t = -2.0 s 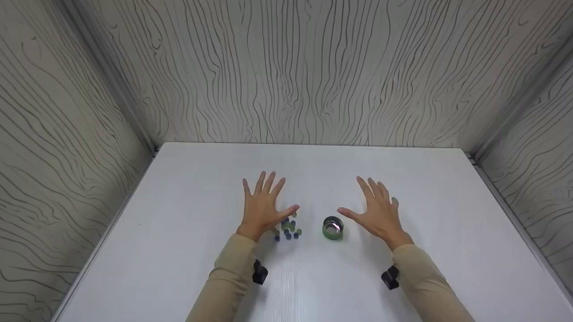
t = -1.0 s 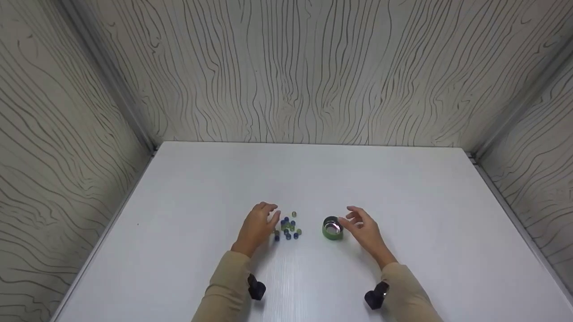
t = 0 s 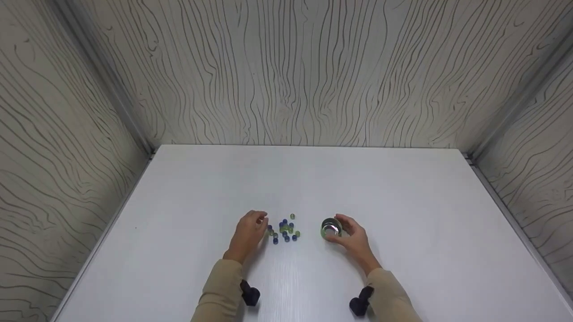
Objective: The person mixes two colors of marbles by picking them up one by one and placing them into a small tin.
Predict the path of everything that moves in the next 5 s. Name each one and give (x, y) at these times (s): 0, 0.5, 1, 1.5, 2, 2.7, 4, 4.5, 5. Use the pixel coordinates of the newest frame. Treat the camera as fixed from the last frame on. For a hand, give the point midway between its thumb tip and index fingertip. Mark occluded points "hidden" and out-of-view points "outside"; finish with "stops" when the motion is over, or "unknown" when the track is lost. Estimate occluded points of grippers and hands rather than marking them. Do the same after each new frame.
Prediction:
blue glass marble: (269, 227) (269, 227) (269, 227) (269, 227) (270, 228) (269, 227) (274, 222) (281, 222) (286, 223)
left hand: (275, 225) (273, 231) (273, 233) (272, 234) (276, 234) (277, 234) (280, 230) (288, 230) (293, 231)

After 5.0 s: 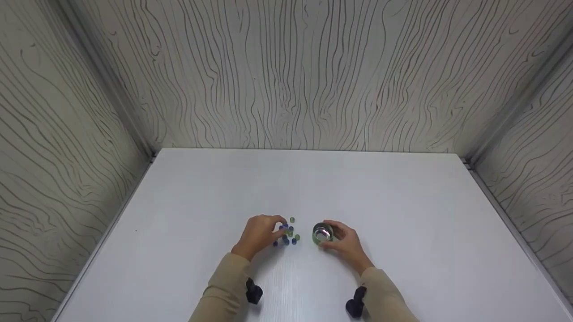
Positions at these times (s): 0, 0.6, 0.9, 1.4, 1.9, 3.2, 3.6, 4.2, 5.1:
blue glass marble: (286, 226) (293, 226) (298, 225) (303, 226) (310, 228) (316, 227) (316, 228) hidden hidden
left hand: (292, 234) (300, 233) (305, 232) (309, 232) (317, 235) (324, 237) (324, 239) (322, 239) (314, 235)

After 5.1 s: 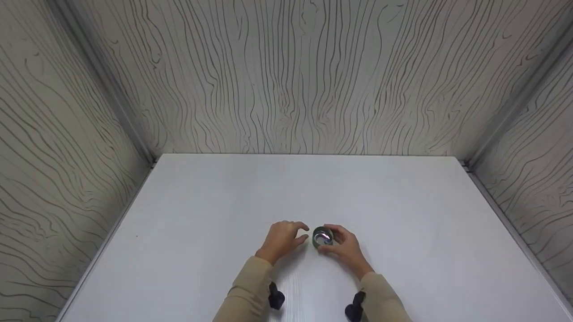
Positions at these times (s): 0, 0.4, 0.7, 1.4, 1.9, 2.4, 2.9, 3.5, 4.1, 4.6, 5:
left hand: (314, 239) (310, 238) (303, 238) (289, 236) (283, 238) (279, 243) stops

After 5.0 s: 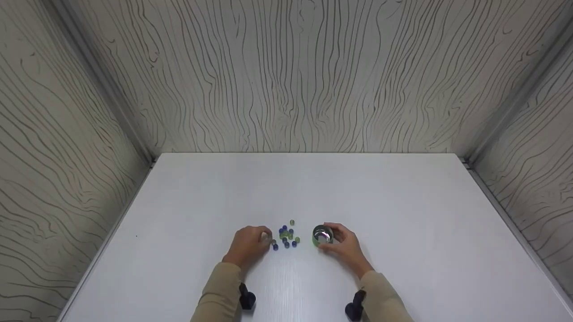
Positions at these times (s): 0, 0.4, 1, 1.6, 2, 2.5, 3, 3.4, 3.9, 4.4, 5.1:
green glass marble: (269, 238) (268, 238) (268, 238) (266, 239) (265, 240) (264, 239) (265, 239) (264, 236) (266, 233) (269, 229) (271, 225)

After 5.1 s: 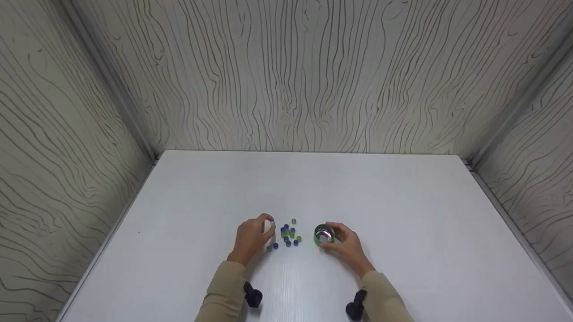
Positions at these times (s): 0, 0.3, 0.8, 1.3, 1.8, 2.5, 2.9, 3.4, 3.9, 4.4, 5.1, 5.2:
green glass marble: (273, 224) (276, 222) (280, 222) (285, 222) (289, 223) (296, 223) (301, 224) (303, 225) (307, 227) (310, 228) (316, 230) (316, 230)
left hand: (280, 231) (282, 230) (287, 229) (291, 230) (296, 230) (303, 231) (307, 232) (310, 233) (314, 234) (317, 235) (323, 236) (323, 237)

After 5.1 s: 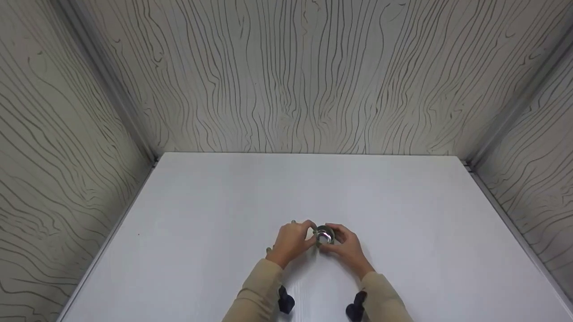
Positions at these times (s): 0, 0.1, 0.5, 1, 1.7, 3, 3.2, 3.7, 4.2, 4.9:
left hand: (322, 238) (322, 238) (321, 237) (319, 236) (321, 239) (315, 239) (308, 237) (300, 236) (294, 239) (282, 244)

